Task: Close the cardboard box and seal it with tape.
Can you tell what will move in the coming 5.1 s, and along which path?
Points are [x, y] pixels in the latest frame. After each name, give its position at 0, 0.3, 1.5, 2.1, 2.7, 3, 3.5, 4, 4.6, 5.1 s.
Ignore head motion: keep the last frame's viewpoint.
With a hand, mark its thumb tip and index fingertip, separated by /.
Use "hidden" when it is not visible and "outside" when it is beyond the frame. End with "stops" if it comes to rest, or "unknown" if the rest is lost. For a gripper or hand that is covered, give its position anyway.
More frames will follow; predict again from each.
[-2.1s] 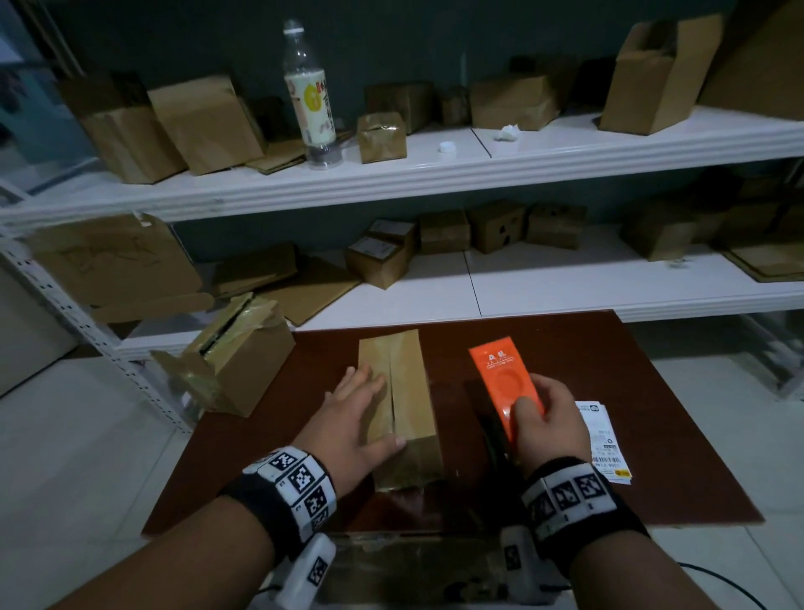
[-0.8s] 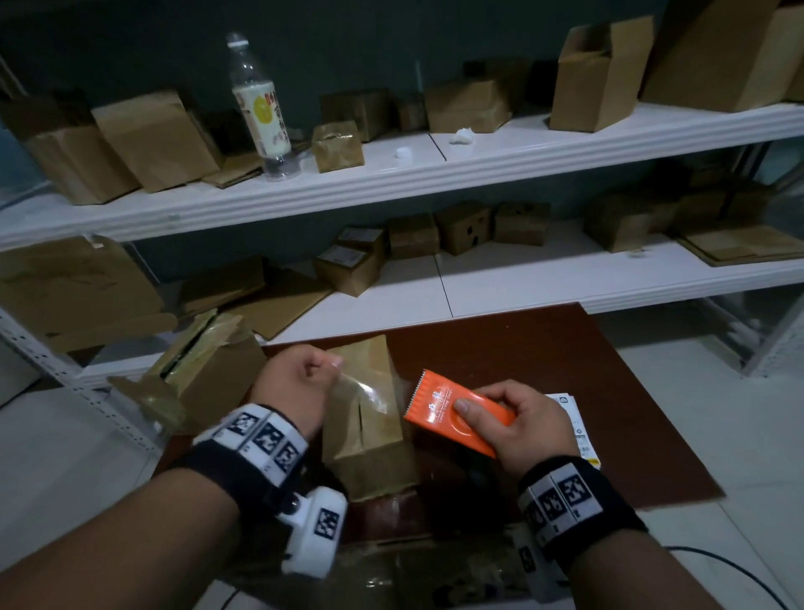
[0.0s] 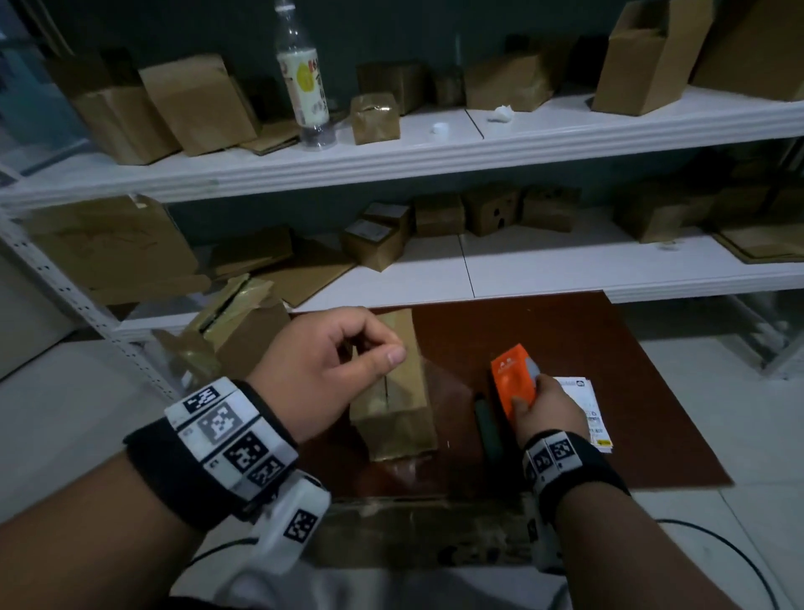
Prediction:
small brown cardboard box: [396, 396] [396, 396] [396, 396] [396, 396] [396, 396] [375, 372] [374, 371] [381, 365] [378, 362] [373, 349]
orange tape dispenser: [516, 384] [506, 405] stops
strip of clear tape: [433, 377] [390, 407] [383, 412] [375, 405] [380, 402] [381, 404] [379, 399] [380, 391] [379, 386] [376, 379]
left hand: [402, 352]/[402, 351] [385, 374]/[379, 362] [358, 419]/[344, 407] [348, 412]/[348, 398] [355, 409]/[346, 411] [360, 412]/[352, 395] [370, 403]/[348, 399] [362, 391]/[356, 395] [357, 385]/[342, 346] [354, 361]/[347, 347]
right hand: [518, 396]/[533, 383] [488, 345]/[494, 330] [407, 409]/[428, 415] [404, 412]/[420, 417] [403, 399]/[421, 397] [406, 409]/[411, 376] [408, 382]/[410, 380] [394, 368]/[405, 361] [407, 365]/[411, 352] [391, 362]/[399, 349]

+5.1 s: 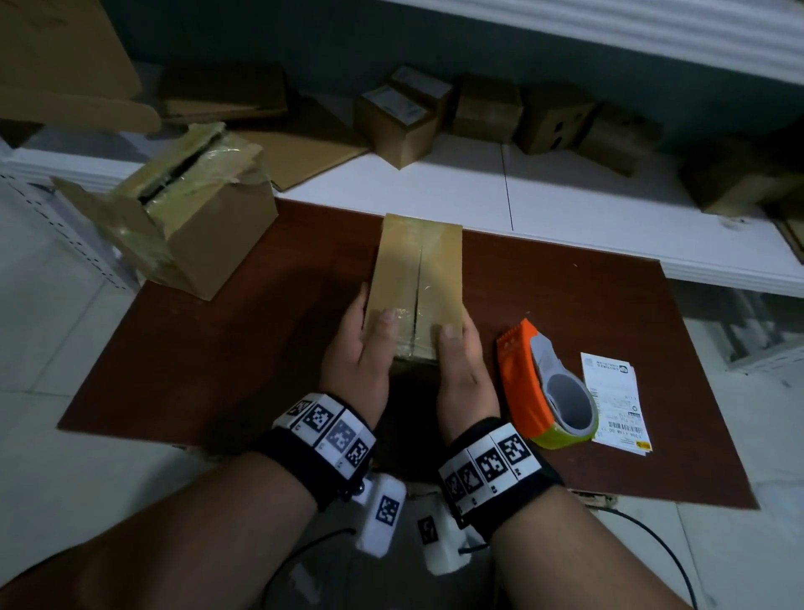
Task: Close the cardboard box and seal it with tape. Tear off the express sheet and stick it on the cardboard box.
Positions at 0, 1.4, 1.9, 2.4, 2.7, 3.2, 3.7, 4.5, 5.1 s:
small brown cardboard box: [417, 292] [419, 287] [420, 288] [418, 290] [408, 300] [403, 327] [413, 327] [404, 337] [406, 315]
left hand: [394, 309]/[375, 278] [395, 305]/[386, 277] [394, 311]/[380, 279] [391, 304]/[372, 270] [386, 314]/[382, 273] [402, 354]/[375, 302] [374, 324]/[364, 310] [380, 312]/[357, 261] [658, 395]/[661, 358]
right hand: [445, 319]/[447, 297] [429, 320]/[447, 292] [460, 319]/[453, 298] [495, 307]/[451, 298] [472, 303]/[442, 299] [447, 350]/[449, 356] [465, 359]/[478, 341] [503, 342]/[501, 341] [751, 423]/[722, 435]

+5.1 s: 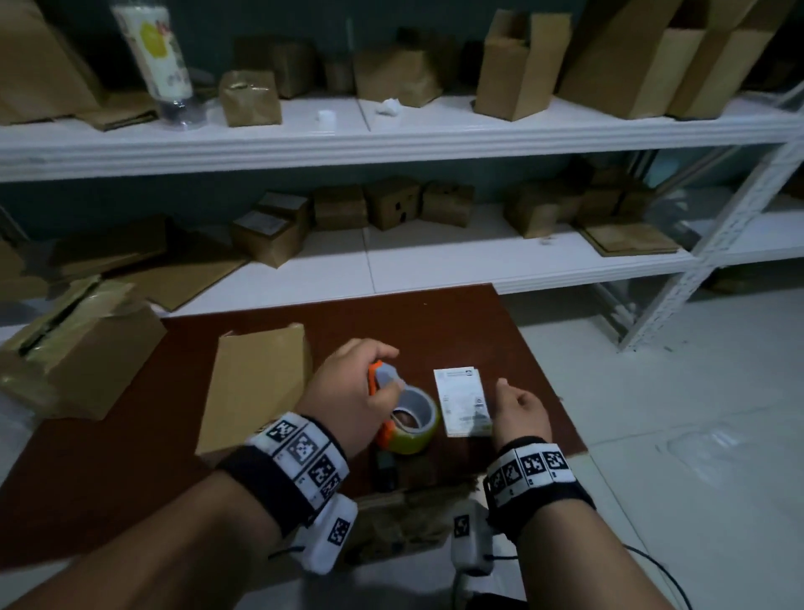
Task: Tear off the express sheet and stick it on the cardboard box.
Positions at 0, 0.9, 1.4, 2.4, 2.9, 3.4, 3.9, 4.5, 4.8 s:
stack of express sheets: [462, 401] [466, 396] [466, 404] [462, 339] [387, 353] [380, 367] [386, 371] [381, 371] [379, 362]
left hand: [399, 375]/[398, 351] [460, 424]/[463, 410] [450, 395]/[449, 353] [441, 335]/[436, 318] [385, 372]/[387, 363] [377, 391]/[374, 377] [379, 374]/[378, 381] [338, 338]/[343, 348] [268, 309]/[277, 309]
right hand: [506, 379]/[497, 395] [527, 377]/[500, 406] [537, 379]/[510, 408] [492, 370]/[482, 370] [395, 367]/[392, 367] [375, 357]/[370, 363] [385, 354]/[382, 366] [396, 372]/[392, 373] [425, 377]/[417, 378]

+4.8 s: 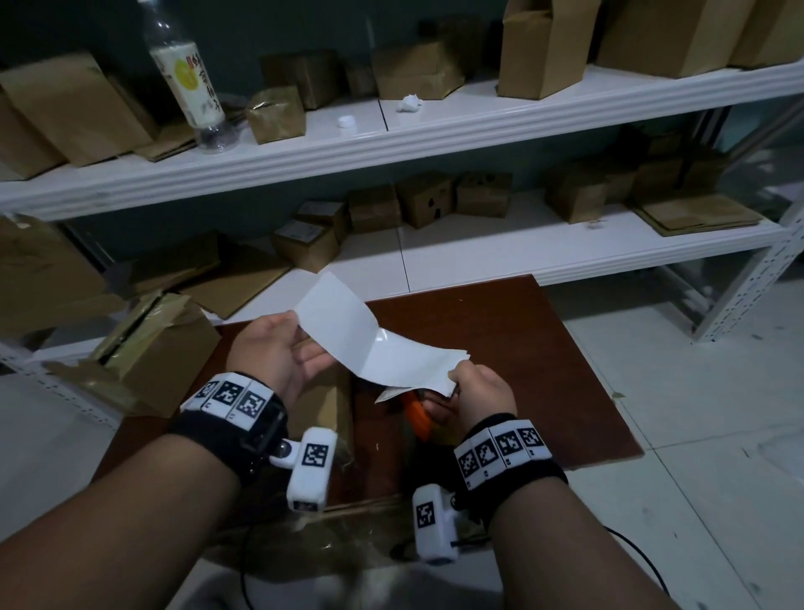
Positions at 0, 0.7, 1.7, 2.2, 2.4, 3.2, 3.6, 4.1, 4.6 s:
stack of express sheets: [404, 362] [407, 366] [403, 362] [392, 360] [392, 360] [402, 364] [404, 367] [439, 360] [492, 386]
white printed shipping label: hidden hidden hidden hidden hidden [390, 359] [381, 361] [342, 348] [302, 346]
left hand: [293, 314]/[303, 314] [359, 360]/[340, 345] [402, 383]/[398, 381] [398, 376]/[398, 382] [405, 385]/[403, 385] [380, 376]/[383, 381] [377, 373]/[391, 372] [324, 338]/[307, 337] [293, 343]/[288, 339]
right hand: [451, 376]/[443, 378] [432, 375]/[430, 380] [419, 358]/[412, 371] [409, 361]/[405, 370] [410, 360]/[406, 370] [418, 369]/[411, 372] [417, 371]/[411, 374] [471, 377]/[468, 372] [505, 387]/[509, 418]

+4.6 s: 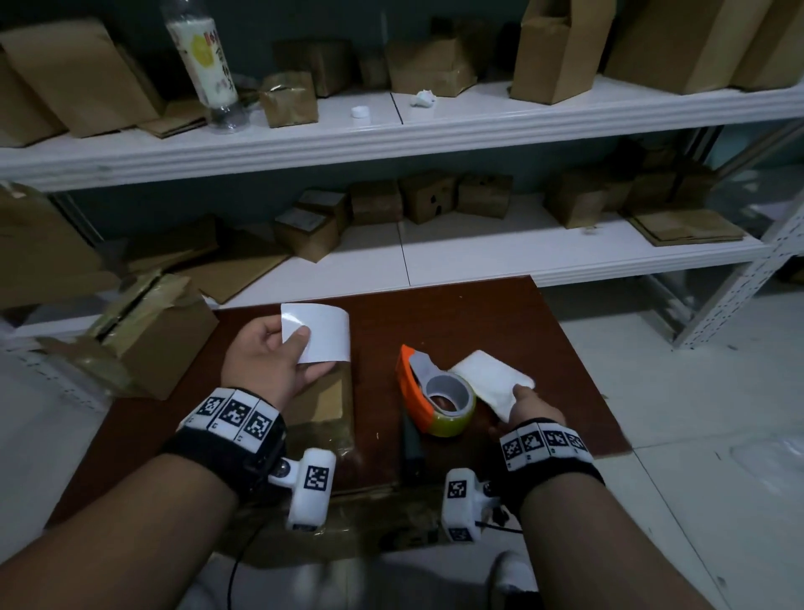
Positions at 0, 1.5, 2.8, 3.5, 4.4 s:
small brown cardboard box: [320, 402] [320, 402] [321, 385] [321, 387] [325, 391]
stack of express sheets: [492, 381] [460, 375] stops
white printed shipping label: [315, 332] [284, 358] [293, 367] [296, 372] [299, 377]
left hand: [306, 329]/[301, 324] [271, 364]/[246, 336] [291, 373]/[265, 350] [288, 374]/[289, 337] [290, 382]/[287, 337]
right hand: [507, 382]/[509, 412] [302, 376]/[321, 359] [292, 388]/[320, 347] [308, 384]/[310, 345] [305, 371]/[305, 342]

